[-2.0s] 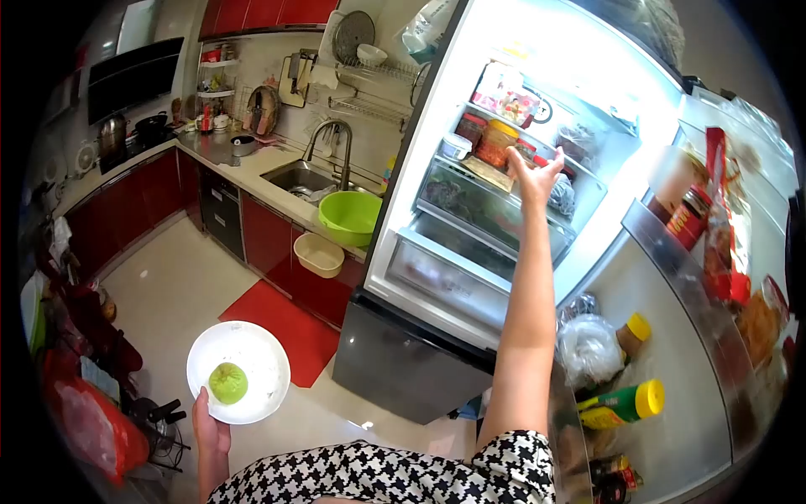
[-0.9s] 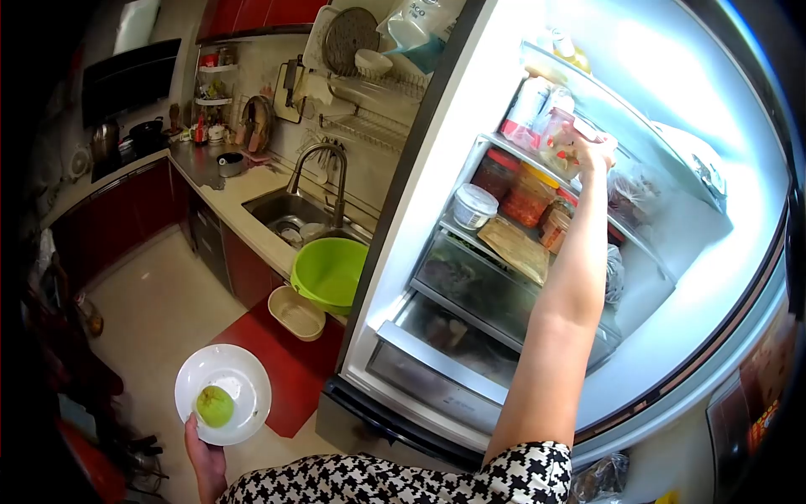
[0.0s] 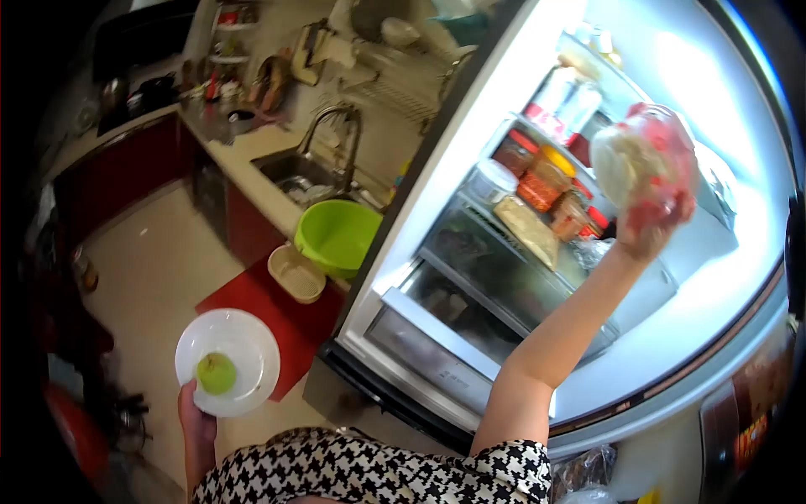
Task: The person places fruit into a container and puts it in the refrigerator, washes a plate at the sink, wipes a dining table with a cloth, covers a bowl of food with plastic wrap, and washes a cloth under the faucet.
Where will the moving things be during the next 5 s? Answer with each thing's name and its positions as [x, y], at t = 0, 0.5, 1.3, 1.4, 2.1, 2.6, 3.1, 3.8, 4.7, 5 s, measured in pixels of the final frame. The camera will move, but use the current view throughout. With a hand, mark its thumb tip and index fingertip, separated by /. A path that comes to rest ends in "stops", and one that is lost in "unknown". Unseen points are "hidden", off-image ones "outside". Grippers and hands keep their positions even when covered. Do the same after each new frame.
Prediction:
white plate: [228, 362] [215, 330] [181, 239] [189, 234] [214, 196] [217, 195] [213, 201] stops
green fruit half: [215, 373] [204, 340] [171, 244] [180, 239] [208, 198] [209, 197] [206, 203] stops
clear patterned food container: [640, 164] [364, 122] [232, 143] [241, 144] [247, 148] [251, 151] [250, 156] [249, 156] [238, 164] [236, 172]
pink container lid: [674, 136] [385, 48] [232, 120] [241, 120] [249, 126] [250, 130] [249, 135] [249, 136] [232, 139] [230, 146]
left hand: [191, 379]/[204, 367] [169, 337]/[179, 332] [140, 206]/[148, 208] [154, 197]/[161, 201] [199, 161]/[202, 167] [199, 153]/[202, 163] [244, 147]/[236, 152] [242, 143]/[242, 145] [231, 153]/[224, 162] [226, 164]/[216, 165]
right hand: [685, 198]/[687, 181] [458, 154]/[464, 108] [249, 136]/[262, 137] [257, 137]/[269, 139] [247, 149]/[266, 143] [242, 158]/[260, 146] [267, 150]/[272, 157] [260, 138]/[265, 150] [233, 143]/[244, 147] [234, 150]/[247, 150]

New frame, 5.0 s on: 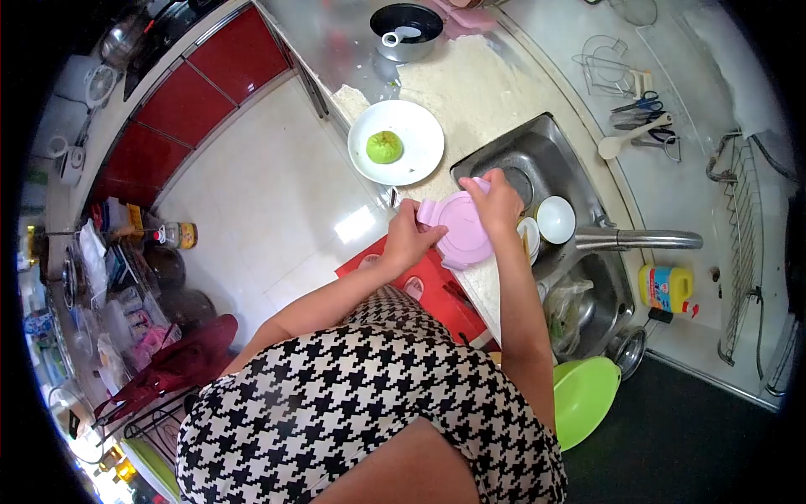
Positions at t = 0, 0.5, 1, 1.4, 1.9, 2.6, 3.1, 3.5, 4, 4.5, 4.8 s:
green fruit half: [384, 147] [384, 147] [384, 147] [384, 147] [384, 147] [384, 147] [384, 147] [387, 134] [408, 133] [463, 222] hidden
clear patterned food container: [458, 236] [463, 208] [460, 215] [458, 234] [462, 229] [468, 222] stops
pink container lid: [462, 228] [467, 197] [465, 205] [463, 232] [474, 235] [514, 291] [490, 290] [489, 286] [484, 283] [508, 278] [487, 221]
left hand: [444, 227]/[423, 214] [450, 217]/[430, 205] [445, 207]/[436, 192] [441, 183]/[453, 197] [484, 203]/[497, 210] [468, 191]/[476, 183] [379, 142]/[366, 121] [402, 146]/[385, 121] [431, 146]/[420, 121] [474, 227]/[490, 193] [449, 182]/[449, 176]
right hand: [465, 181]/[489, 183] [492, 163]/[505, 172] [458, 184]/[474, 171] [468, 209]/[483, 206] [485, 211]/[494, 203] [529, 250]/[527, 262] [493, 233]/[492, 250] [493, 231]/[492, 248] [495, 229]/[489, 244] [540, 238]/[517, 243] [511, 195]/[518, 196]

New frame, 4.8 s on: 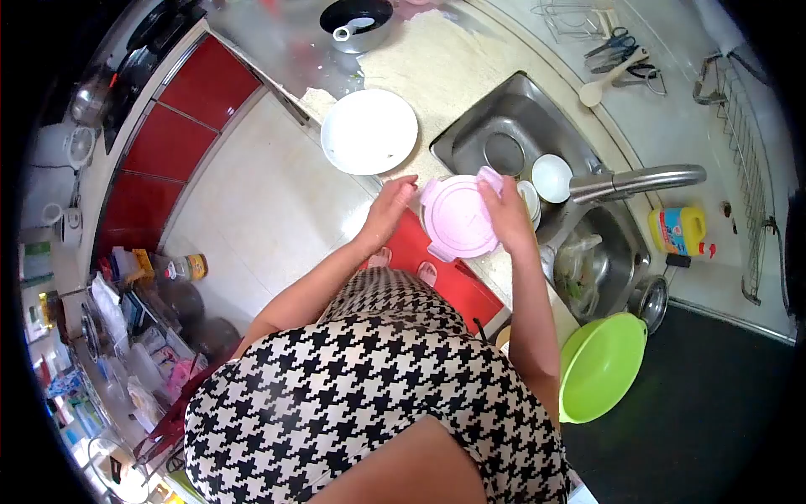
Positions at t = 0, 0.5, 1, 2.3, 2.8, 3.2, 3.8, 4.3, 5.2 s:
clear patterned food container: [452, 215] [452, 221] [458, 220] [541, 339] [516, 423] [543, 455] hidden hidden hidden
pink container lid: [462, 217] [451, 212] [459, 213] [594, 337] [539, 447] [556, 501] hidden hidden hidden
left hand: [408, 186]/[413, 177] [445, 228]/[416, 171] [450, 256]/[446, 180] [527, 337]/[576, 303] [478, 410]/[571, 403] [514, 395]/[592, 379] [649, 272]/[676, 232] [565, 272]/[563, 236] [590, 324]/[591, 295]
right hand: [481, 184]/[493, 182] [471, 190]/[482, 170] [490, 185]/[475, 179] [546, 361]/[603, 361] [488, 414]/[531, 478] [522, 458]/outside unknown

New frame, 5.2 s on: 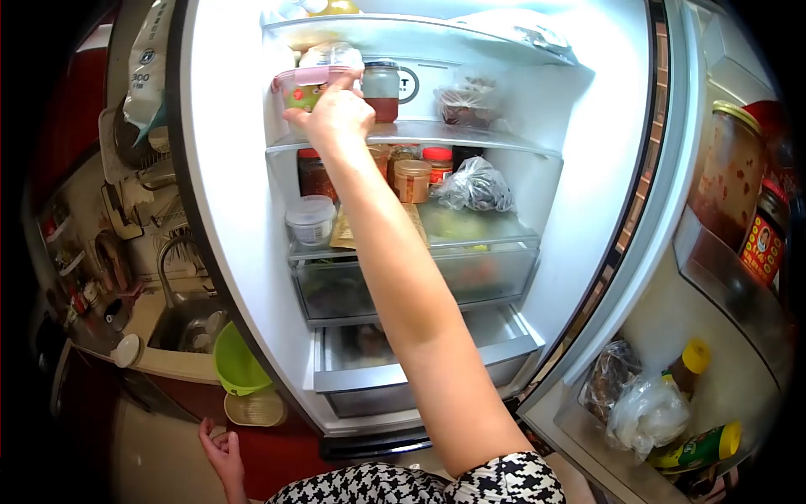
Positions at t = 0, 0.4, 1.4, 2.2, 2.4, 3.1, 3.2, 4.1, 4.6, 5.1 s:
green fruit half: [304, 97] [308, 98] [322, 101] stops
clear patterned food container: [311, 98] [312, 100] [329, 105] stops
flat gold pouch: [378, 227] [378, 227] [378, 227] [378, 227] [378, 227] [444, 187] [457, 187] [504, 226] [481, 143] [482, 143]
left hand: [231, 435]/[205, 419] [251, 432]/[229, 414] [238, 408]/[225, 392] [245, 423]/[230, 410] [255, 420]/[239, 407] [246, 432]/[231, 420] [249, 429]/[233, 416] [265, 422]/[250, 407] [255, 426]/[241, 412] [272, 422]/[258, 406]
right hand: [291, 119]/[368, 71] [305, 131]/[369, 74] [490, 105]/[499, 90] [439, 144]/[441, 146] [397, 259]/[394, 217] [473, 197]/[473, 191] [494, 194]/[494, 186] [560, 242]/[558, 232] [527, 147]/[519, 138] [512, 150]/[544, 138]

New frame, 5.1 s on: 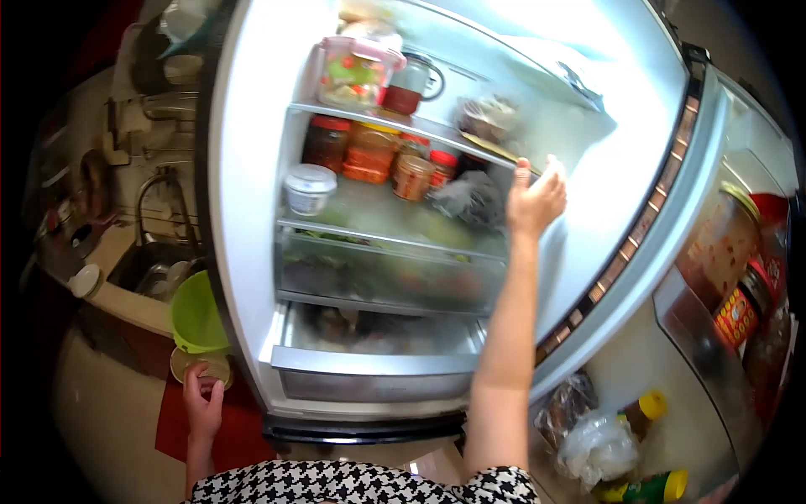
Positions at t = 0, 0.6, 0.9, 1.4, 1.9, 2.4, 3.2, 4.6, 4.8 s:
refrigerator door: [680, 346] [680, 346] [680, 346] [665, 391] [640, 423] outside [379, 405] [284, 212] [284, 212]
left hand: [218, 386]/[207, 366] [231, 361]/[222, 342] [226, 364]/[219, 348] [241, 477]/[224, 454] [194, 484]/[178, 462] [144, 459]/[128, 437] [102, 438]/[93, 427] [90, 305]/[95, 317] [98, 293]/[101, 307]
right hand: [521, 162]/[554, 159] [420, 447]/[449, 419] unknown

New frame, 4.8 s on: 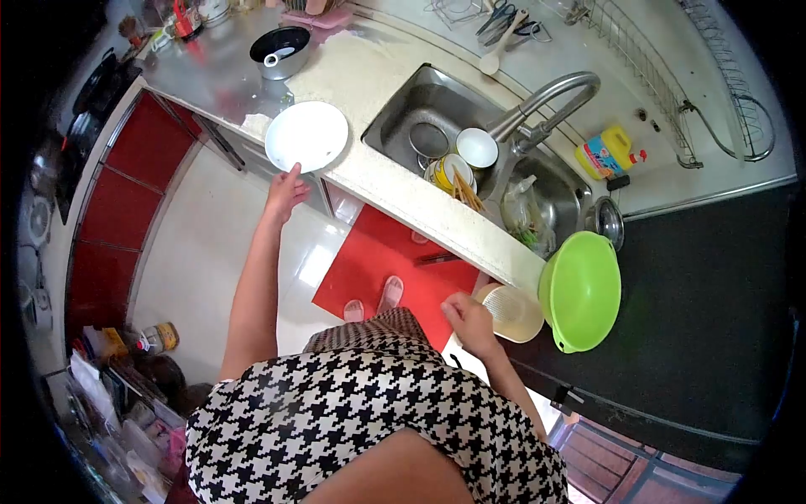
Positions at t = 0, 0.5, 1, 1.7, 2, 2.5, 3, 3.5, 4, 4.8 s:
white plate: [306, 137] [318, 147] [470, 150] [487, 159] [483, 154] [480, 160] [468, 158] [459, 162] [449, 167] [427, 163]
left hand: [295, 165]/[295, 173] [300, 191]/[293, 185] [453, 182]/[442, 180] [462, 189]/[459, 182] [456, 185]/[452, 177] [451, 191]/[448, 184] [441, 192]/[437, 184] [434, 197]/[433, 189] [422, 202]/[417, 191] [399, 204]/[393, 193]
right hand: [446, 307]/[451, 306] [519, 157]/[517, 155] [507, 119]/[518, 102] [463, 157]/[466, 145] [464, 159]/[463, 146] [463, 155]/[462, 139] [466, 161]/[466, 147] [472, 176]/[474, 164] [497, 157]/[495, 143] [463, 169]/[491, 150]

